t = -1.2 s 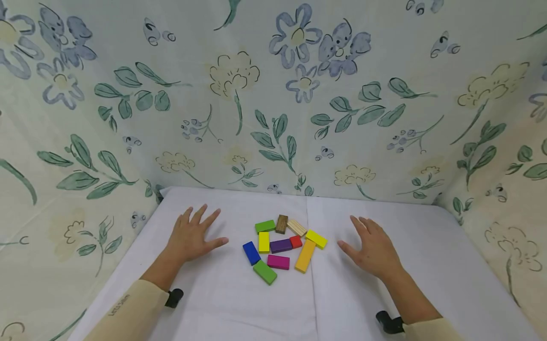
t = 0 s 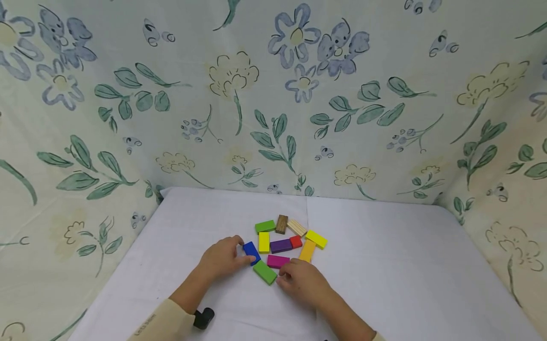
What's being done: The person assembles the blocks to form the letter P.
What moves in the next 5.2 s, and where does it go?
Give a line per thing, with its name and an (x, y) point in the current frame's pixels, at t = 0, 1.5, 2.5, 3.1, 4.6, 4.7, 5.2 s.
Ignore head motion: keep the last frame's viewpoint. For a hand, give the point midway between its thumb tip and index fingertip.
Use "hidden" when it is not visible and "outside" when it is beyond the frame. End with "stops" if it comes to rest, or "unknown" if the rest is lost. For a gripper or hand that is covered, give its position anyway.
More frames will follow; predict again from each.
blue block: (251, 253) (255, 247) (251, 234) (258, 227) stops
green block: (265, 272) (255, 271) (254, 267) (254, 266) (255, 243) stops
left hand: (251, 254) (256, 247) (252, 234) (260, 225) (261, 224) (261, 226) (262, 231)
right hand: (282, 283) (269, 287) (257, 270) (258, 269) (258, 249) (258, 249) (263, 244)

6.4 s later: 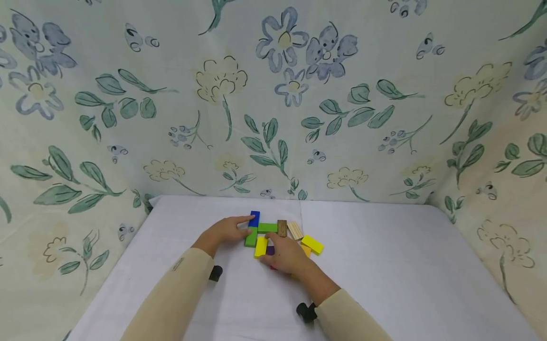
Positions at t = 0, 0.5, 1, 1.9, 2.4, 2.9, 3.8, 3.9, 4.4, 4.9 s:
yellow block: (261, 247) (261, 249) (256, 256) (248, 252) stops
right hand: (266, 250) (266, 251) (261, 260) (253, 257) (253, 256) (257, 248) (287, 231) stops

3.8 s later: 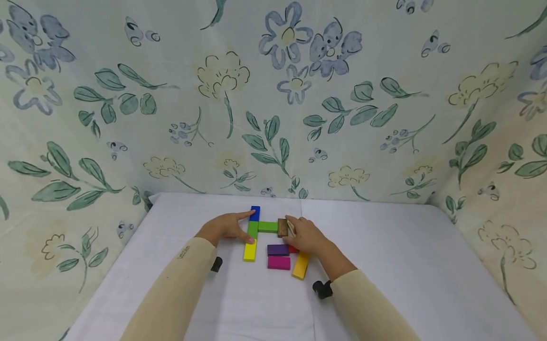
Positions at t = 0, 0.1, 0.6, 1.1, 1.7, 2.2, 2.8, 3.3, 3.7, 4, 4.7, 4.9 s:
dark brown wooden block: (283, 227) (283, 227) (282, 228) (282, 228) (282, 228) (283, 228) (271, 239) (252, 262) (248, 274) stops
right hand: (287, 230) (286, 230) (287, 229) (287, 230) (288, 231) (287, 231) (275, 244) (257, 266) (250, 277) stops

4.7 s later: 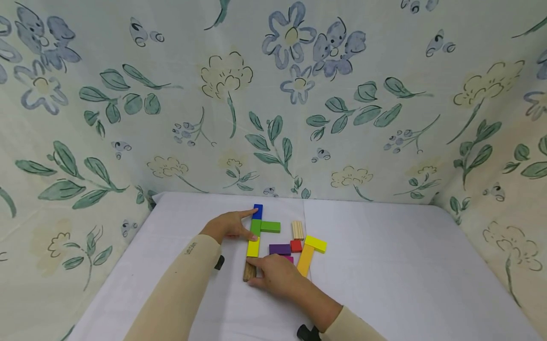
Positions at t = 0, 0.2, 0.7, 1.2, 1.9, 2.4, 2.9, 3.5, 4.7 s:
long orange block: (305, 260) (305, 260) (305, 260) (305, 260) (302, 259) (306, 260) (301, 258) (275, 265) (249, 295)
right hand: (249, 275) (249, 275) (264, 264) (309, 262) (310, 264) (313, 263) (306, 262) (281, 269) (253, 299)

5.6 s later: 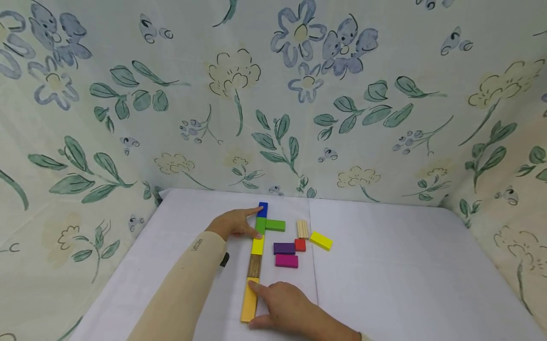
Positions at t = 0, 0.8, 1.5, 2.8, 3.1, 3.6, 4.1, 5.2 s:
green block: (275, 224) (275, 224) (275, 224) (275, 226) (275, 226) (276, 225) (278, 217) (277, 209)
right hand: (250, 310) (247, 313) (253, 294) (286, 230) (286, 230) (287, 227) (289, 218) (288, 210)

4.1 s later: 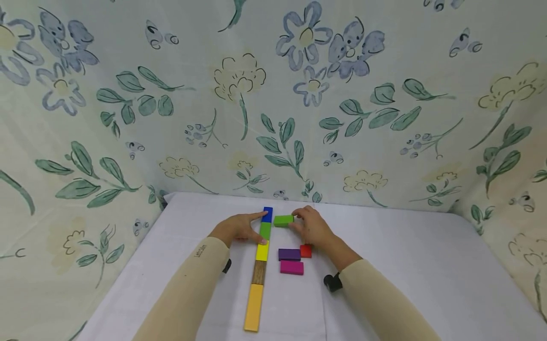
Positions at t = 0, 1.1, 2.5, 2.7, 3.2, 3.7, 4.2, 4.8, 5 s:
right hand: (295, 221) (293, 213) (293, 213) (294, 211) (304, 218) (314, 237) (312, 245) stops

